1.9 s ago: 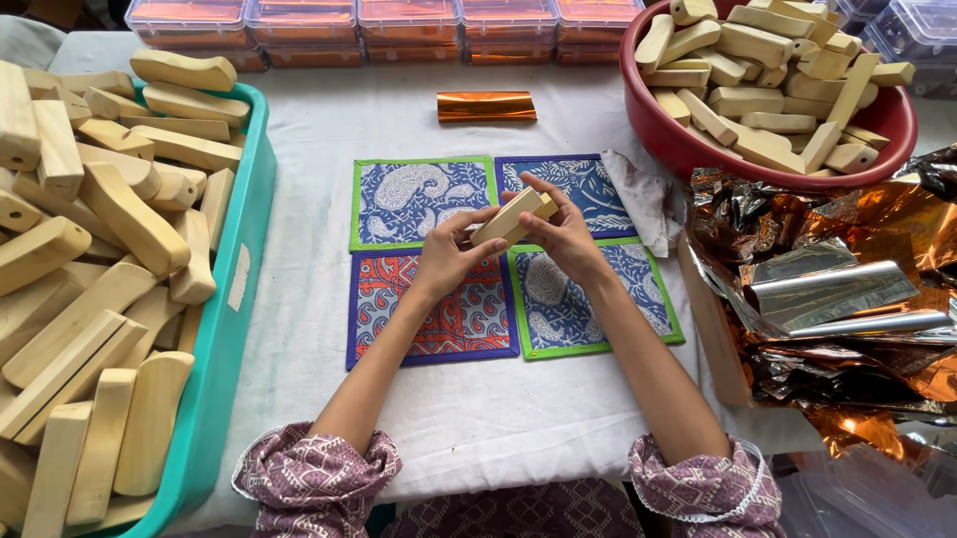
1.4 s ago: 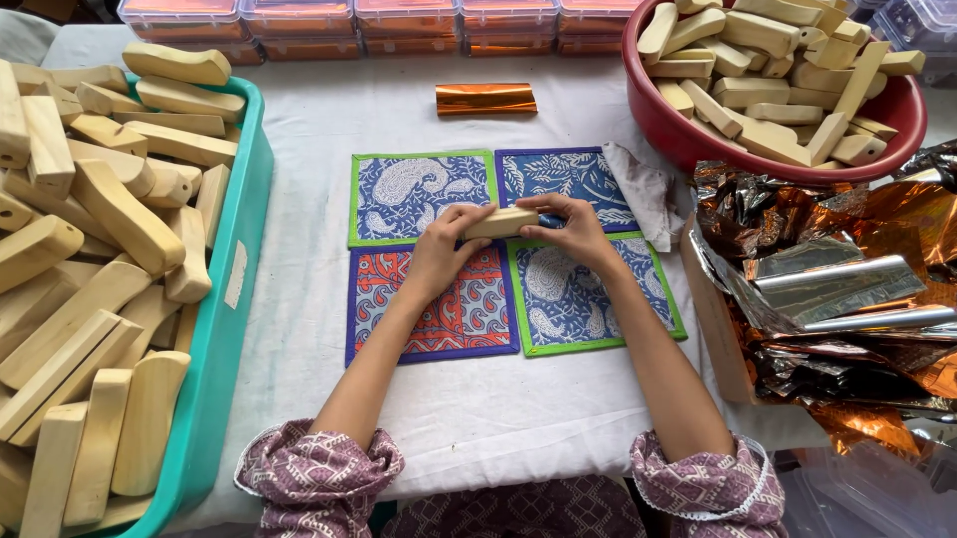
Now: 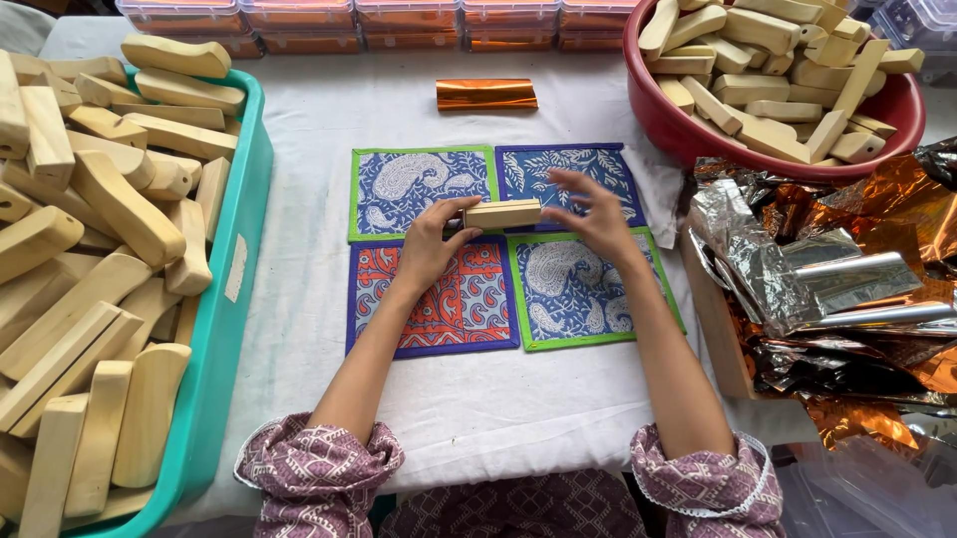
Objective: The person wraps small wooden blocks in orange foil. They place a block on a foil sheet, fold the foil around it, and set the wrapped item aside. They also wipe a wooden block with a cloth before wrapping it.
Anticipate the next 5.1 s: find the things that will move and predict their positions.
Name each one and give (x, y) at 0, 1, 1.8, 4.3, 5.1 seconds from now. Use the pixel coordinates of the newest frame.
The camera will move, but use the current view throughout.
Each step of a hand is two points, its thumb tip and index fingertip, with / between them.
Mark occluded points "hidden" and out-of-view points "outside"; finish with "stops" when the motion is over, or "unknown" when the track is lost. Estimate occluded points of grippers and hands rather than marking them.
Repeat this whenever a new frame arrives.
left hand: (479, 233)/(480, 198) (477, 232)/(481, 195) (485, 230)/(468, 187) (475, 214)/(462, 192) (404, 180)/(412, 183)
right hand: (547, 202)/(554, 169) (524, 227)/(521, 190) (565, 191)/(583, 152) unknown

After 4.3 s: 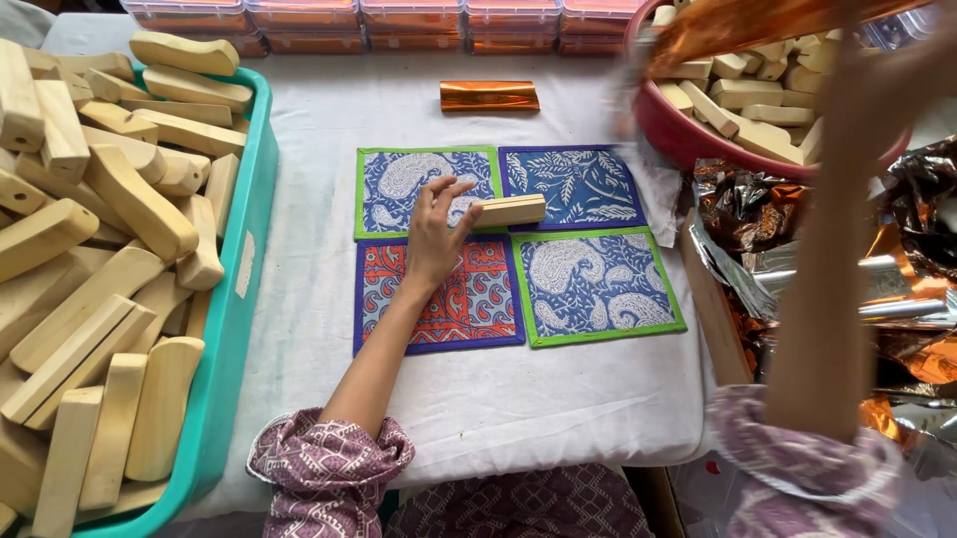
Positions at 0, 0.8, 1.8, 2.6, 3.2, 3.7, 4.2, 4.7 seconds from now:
orange and silver foil sheet: hidden (502, 156) (520, 211) (535, 196) (522, 214) (480, 203) (451, 159) (478, 147)
left hand: (482, 209)/(468, 186) (410, 174)/(419, 177) (435, 182)/(438, 170) (446, 190)/(439, 173) (456, 199)/(442, 161) (393, 177)/(371, 166) (387, 192)/(376, 194) (411, 188)/(410, 191)

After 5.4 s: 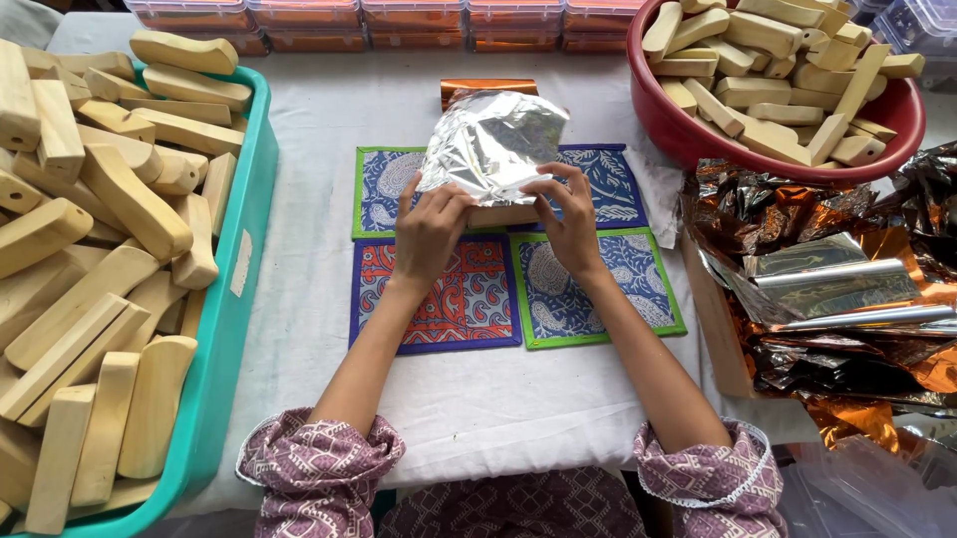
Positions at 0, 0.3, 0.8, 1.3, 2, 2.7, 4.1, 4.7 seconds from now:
wooden blocks held together: (502, 215) (502, 215) (502, 213) (544, 173) (534, 181) (528, 227) (515, 237) (524, 235)
orange and silver foil sheet: (493, 149) (476, 147) (471, 147) (451, 152) (483, 211) (506, 184) stops
left hand: (471, 210)/(472, 199) (457, 199)/(456, 188) (460, 201)/(459, 193) (492, 232)/(491, 227) (517, 268)/(520, 239) (504, 268)/(481, 204) (495, 259)/(492, 219) (516, 277)/(509, 257)
right hand: (533, 198)/(530, 183) (517, 211)/(548, 168) (510, 232)/(510, 196) (550, 199)/(558, 167) (547, 206)/(546, 172) (546, 235)/(536, 212) (535, 262)/(526, 221) (533, 260)/(527, 220)

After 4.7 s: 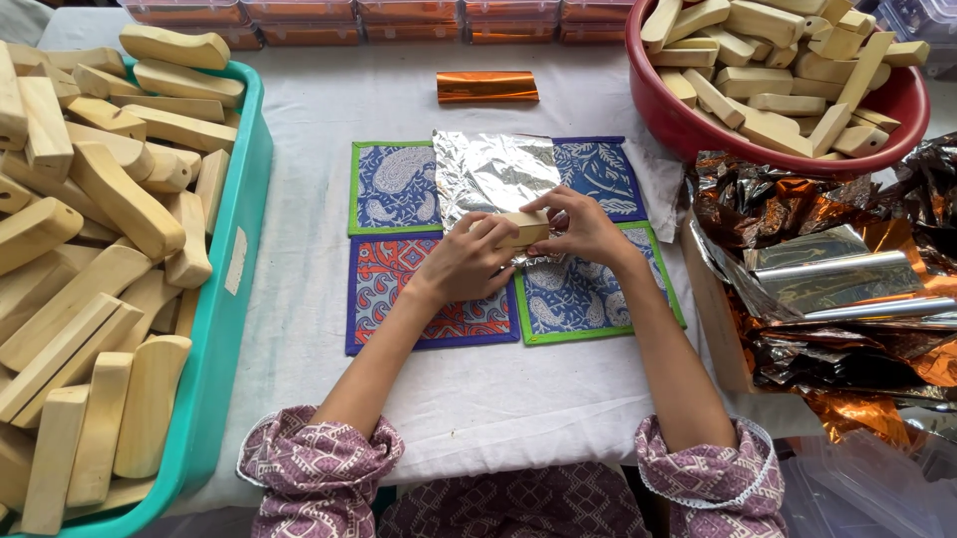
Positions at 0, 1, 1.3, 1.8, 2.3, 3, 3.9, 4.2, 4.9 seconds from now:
orange and silver foil sheet: (496, 179) (495, 179) (497, 182) (493, 181) (501, 193) (498, 192) (503, 197) (508, 200) (508, 217)
left hand: (514, 271)/(507, 251) (505, 237)/(496, 218) (500, 241)/(496, 223) (502, 241)/(493, 225) (506, 258)/(501, 226) (506, 248)/(500, 225) (500, 240)/(489, 221) (508, 257)/(507, 215) (509, 276)/(501, 227)
right hand: (531, 254)/(525, 214) (535, 246)/(520, 210) (533, 239)/(523, 211) (531, 229)/(526, 215) (534, 232)/(528, 220) (530, 219)/(527, 210) (526, 253)/(523, 219) stops

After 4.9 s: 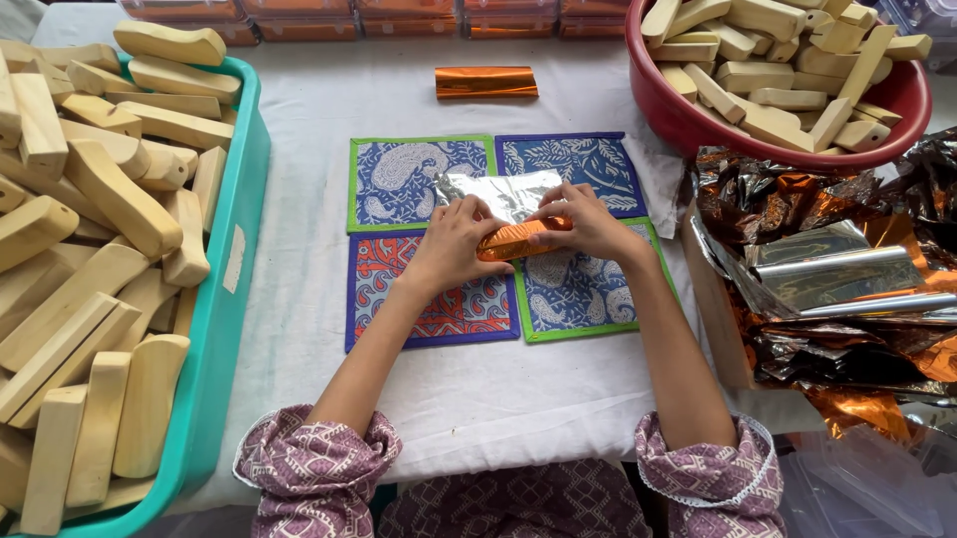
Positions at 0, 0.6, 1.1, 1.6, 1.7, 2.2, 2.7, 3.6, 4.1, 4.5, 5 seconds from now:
left hand: (509, 273)/(501, 224) (506, 262)/(494, 228) (500, 257)/(486, 227) (470, 213)/(432, 162) (465, 213)/(420, 159) (450, 200)/(420, 162) (457, 195)/(445, 193) (495, 229)/(466, 157) (515, 252)/(475, 161) (506, 247)/(492, 167) (479, 219)/(477, 207)
right hand: (534, 246)/(533, 225) (522, 256)/(506, 223) (528, 261)/(509, 224) (527, 261)/(511, 225) (528, 261)/(511, 225) (526, 260)/(511, 226) (526, 263)/(510, 225) (532, 242)/(568, 144) (539, 234)/(546, 164) (540, 229)/(536, 215) (537, 232)/(533, 215)

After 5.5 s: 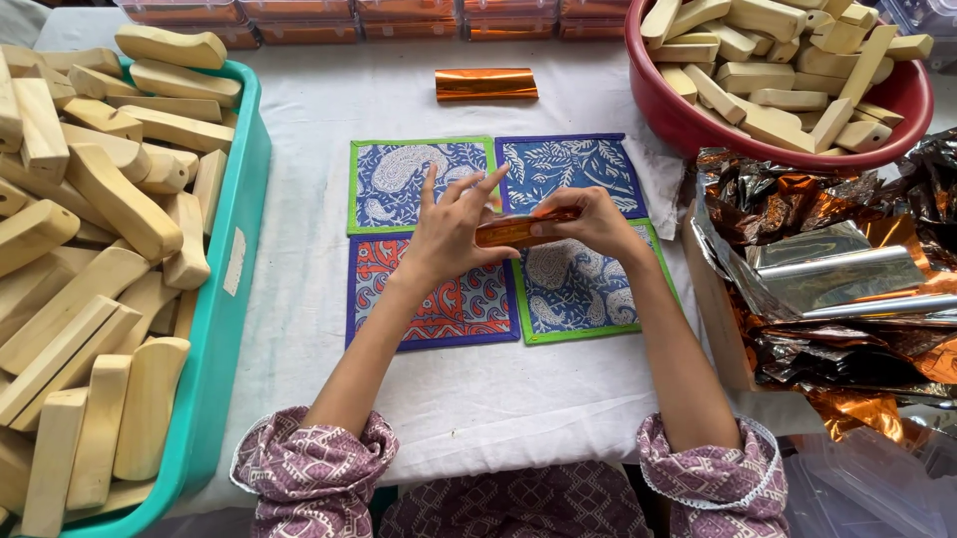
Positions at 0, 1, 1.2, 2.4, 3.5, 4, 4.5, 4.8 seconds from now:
left hand: (518, 257)/(506, 172) (464, 207)/(470, 198) (458, 194)/(428, 165) (506, 252)/(501, 212) (506, 250)/(491, 221) (508, 251)/(494, 220) (497, 251)/(496, 216) (498, 247)/(497, 210)
right hand: (536, 231)/(532, 217) (534, 211)/(533, 207) (534, 211)/(533, 208) (533, 209)/(534, 206) (534, 224)/(536, 178) (528, 246)/(518, 207) stops

